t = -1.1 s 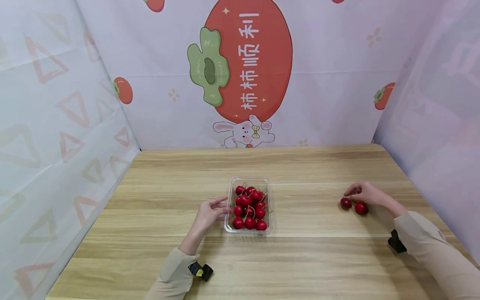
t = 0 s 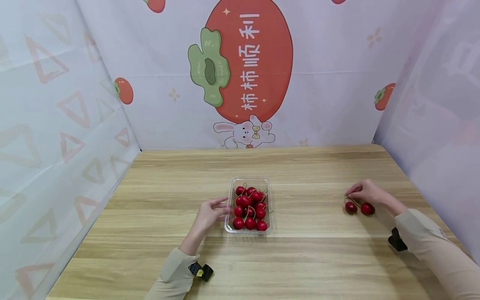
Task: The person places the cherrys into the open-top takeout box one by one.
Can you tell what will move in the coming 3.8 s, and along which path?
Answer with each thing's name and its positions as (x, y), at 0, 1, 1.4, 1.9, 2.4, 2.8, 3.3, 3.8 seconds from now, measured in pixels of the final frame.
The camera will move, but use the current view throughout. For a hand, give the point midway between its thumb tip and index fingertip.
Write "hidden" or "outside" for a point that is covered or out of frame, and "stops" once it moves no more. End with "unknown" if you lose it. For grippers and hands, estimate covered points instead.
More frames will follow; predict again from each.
pair of red cherries: (359, 208) (351, 203) (345, 201) (333, 196) (319, 193) (309, 190) (297, 189) (281, 189)
right hand: (350, 197) (346, 188) (341, 184) (329, 179) (315, 176) (305, 174) (292, 172) (277, 173)

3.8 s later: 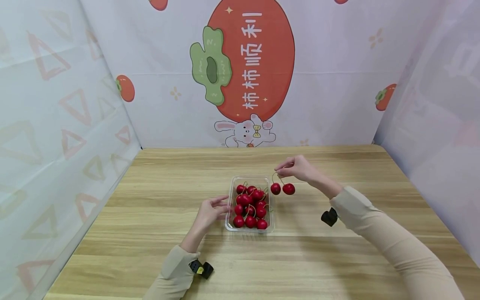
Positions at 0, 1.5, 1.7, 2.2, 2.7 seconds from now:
pair of red cherries: (282, 188) (254, 204) (252, 206) (251, 211) hidden
right hand: (278, 172) (247, 188) (246, 189) (244, 195) unknown

